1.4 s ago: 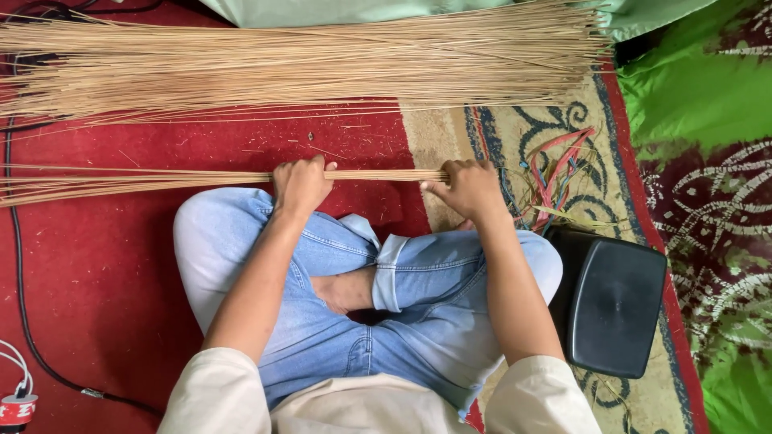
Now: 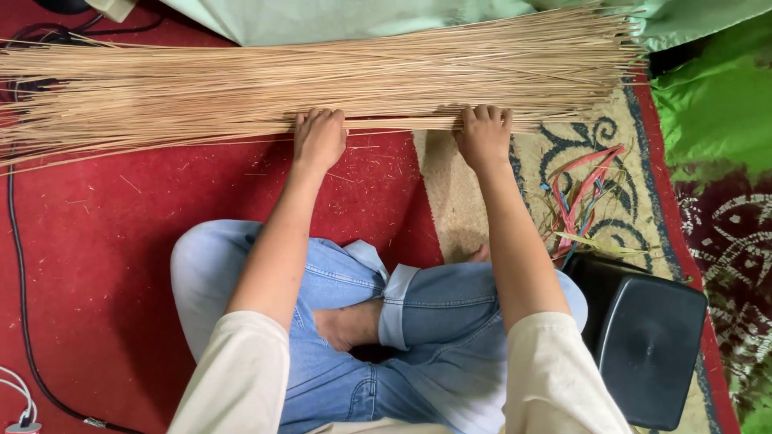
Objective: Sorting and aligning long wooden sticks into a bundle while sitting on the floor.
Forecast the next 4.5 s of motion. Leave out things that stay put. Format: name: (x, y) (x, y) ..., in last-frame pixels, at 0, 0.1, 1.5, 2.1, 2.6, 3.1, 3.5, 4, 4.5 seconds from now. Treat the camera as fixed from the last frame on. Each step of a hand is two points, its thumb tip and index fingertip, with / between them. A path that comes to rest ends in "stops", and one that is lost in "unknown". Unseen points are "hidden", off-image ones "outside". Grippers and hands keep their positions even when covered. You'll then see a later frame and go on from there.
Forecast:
small bundle of thin wooden sticks: (268, 129) (268, 132) (246, 194) stops
single long thin wooden stick: hidden hidden (279, 141) (300, 142) (267, 250) (274, 257) (278, 255) (307, 246) (313, 241)
left hand: (341, 132)/(340, 126) (341, 136)/(341, 131) (308, 151)/(307, 129) (271, 148)/(274, 147) (336, 243)/(327, 250) (349, 251)/(334, 258) (323, 247)/(313, 255) (349, 248)/(339, 252) (347, 241)/(337, 249)
right hand: (461, 135)/(467, 120) (457, 139)/(466, 127) (423, 172)/(432, 163) (459, 144)/(463, 147) (451, 243)/(460, 238) (452, 248)/(457, 246) (450, 238)/(462, 240) (430, 241)/(435, 239) (438, 240)/(438, 236)

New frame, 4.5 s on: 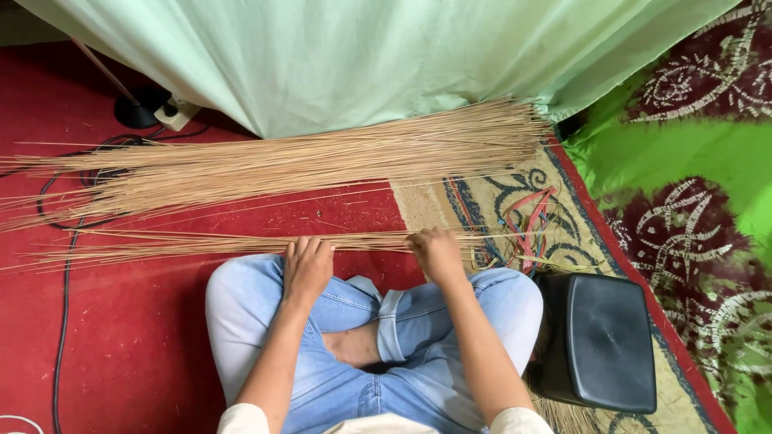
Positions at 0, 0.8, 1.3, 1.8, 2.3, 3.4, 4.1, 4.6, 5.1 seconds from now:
single long thin wooden stick: (308, 247) (319, 234) (386, 242) (297, 243) (290, 232) (320, 229) (358, 221) (382, 220) (376, 227)
left hand: (335, 245)/(327, 252) (308, 240)/(303, 249) (316, 237)/(306, 245) (325, 239)/(316, 246) (303, 228)/(296, 234) (316, 231)/(311, 238) (311, 230)/(307, 237) (307, 227)/(300, 234) (321, 232)/(311, 239)
right hand: (409, 245)/(409, 243) (427, 228)/(428, 229) (408, 242)/(411, 239) (401, 233)/(405, 233) (419, 225)/(420, 224) (415, 228)/(416, 227) (422, 218)/(425, 221) (418, 221)/(419, 221) (409, 232)/(411, 231)

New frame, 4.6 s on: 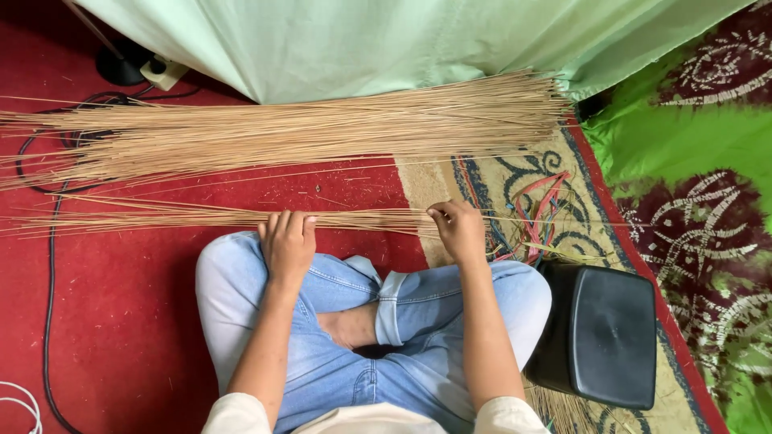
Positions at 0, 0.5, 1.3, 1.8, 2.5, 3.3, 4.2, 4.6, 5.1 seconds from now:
single long thin wooden stick: (392, 212) (385, 219) (293, 231) (265, 231) (298, 235) (361, 216) (347, 202) (272, 233) (255, 234)
left hand: (313, 216)/(305, 223) (327, 222)/(317, 229) (342, 228)/(331, 234) (318, 220)/(310, 227) (336, 235)/(329, 239) (311, 221)/(301, 228) (294, 213)/(291, 222) (329, 228)/(322, 235) (319, 224)/(305, 232)
right hand: (430, 214)/(431, 214) (420, 225)/(422, 224) (408, 230)/(408, 229) (416, 230)/(419, 230) (403, 237)/(410, 238) (420, 216)/(425, 218) (440, 211)/(448, 213) (405, 232)/(410, 233) (415, 232)/(417, 230)

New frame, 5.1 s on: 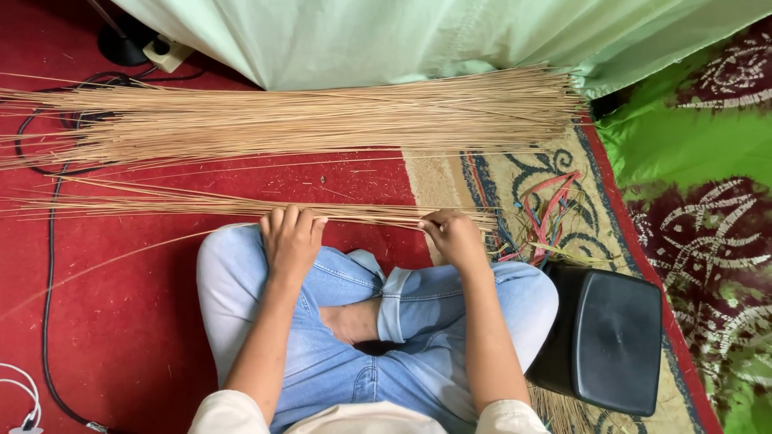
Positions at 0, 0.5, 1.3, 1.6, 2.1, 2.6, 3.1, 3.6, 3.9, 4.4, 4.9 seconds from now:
single long thin wooden stick: (259, 223) (320, 222) (396, 201) (355, 207) (280, 220) (266, 207) hidden hidden hidden hidden hidden
left hand: (325, 215)/(311, 222) (343, 219)/(330, 225) (316, 209)/(309, 219) (316, 207)/(310, 215) (326, 209)/(319, 215) (327, 205)/(320, 209) (346, 202)/(345, 205) (342, 223)/(346, 201) (339, 226)/(345, 209) (332, 216)/(328, 211) (303, 211)/(300, 214)
right hand: (423, 226)/(425, 224) (408, 232)/(408, 228) (438, 209)/(438, 210) (438, 217)/(436, 215) (424, 214)/(419, 213) (447, 213)/(446, 211) (430, 218)/(431, 210) (426, 242)/(428, 208) (430, 233)/(434, 220) (431, 223)/(437, 210) (529, 184)/(513, 180)

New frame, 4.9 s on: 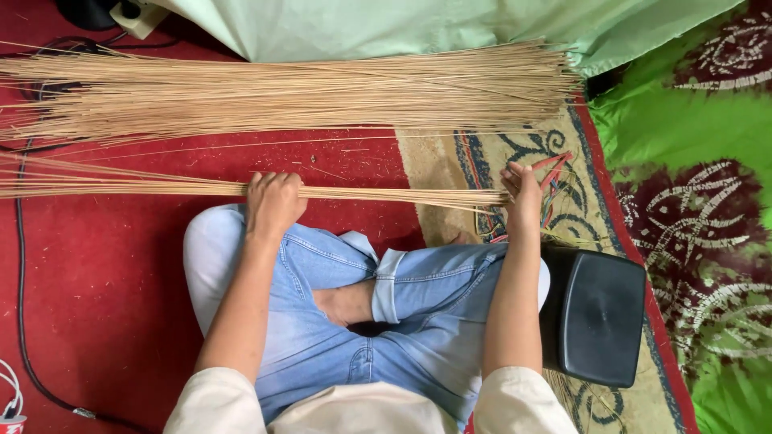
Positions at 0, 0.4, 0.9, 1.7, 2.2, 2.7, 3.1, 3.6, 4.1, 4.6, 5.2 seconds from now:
small bundle of thin wooden sticks: (247, 189) (259, 192) (262, 187) (271, 183) (277, 190) (279, 186) (280, 188) (274, 184) stops
left hand: (296, 188)/(292, 191) (318, 186)/(311, 184) (326, 197)/(316, 167) (322, 190)/(319, 179) (324, 195)/(315, 192) (328, 190)/(321, 192) (327, 201)/(324, 193) (329, 191)/(319, 190) (327, 186)/(318, 186) stops
right hand: (528, 167)/(510, 163) (529, 159)/(515, 155) (530, 158)/(521, 168) (545, 168)/(519, 158) (539, 157)/(500, 154) (559, 162)/(529, 145) (541, 157)/(520, 149) (528, 157)/(506, 143) (538, 163)/(510, 161) (523, 159)/(508, 150) (481, 169)/(484, 170)

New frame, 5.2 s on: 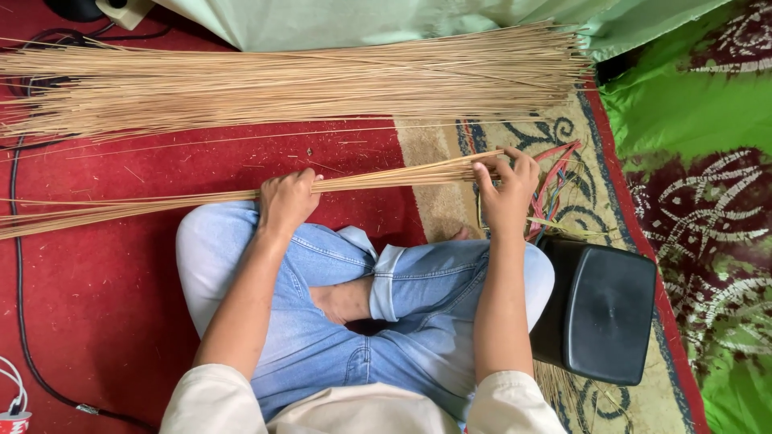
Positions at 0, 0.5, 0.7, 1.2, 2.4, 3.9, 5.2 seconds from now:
small bundle of thin wooden sticks: (249, 195) (249, 196) (250, 195) (250, 198) (265, 189) stops
right hand: (475, 162)/(479, 164) (461, 160)/(464, 165) (455, 162)/(461, 169) (396, 197)/(409, 222) (485, 166)/(489, 165) (468, 168)/(477, 163) (483, 168)/(501, 153)

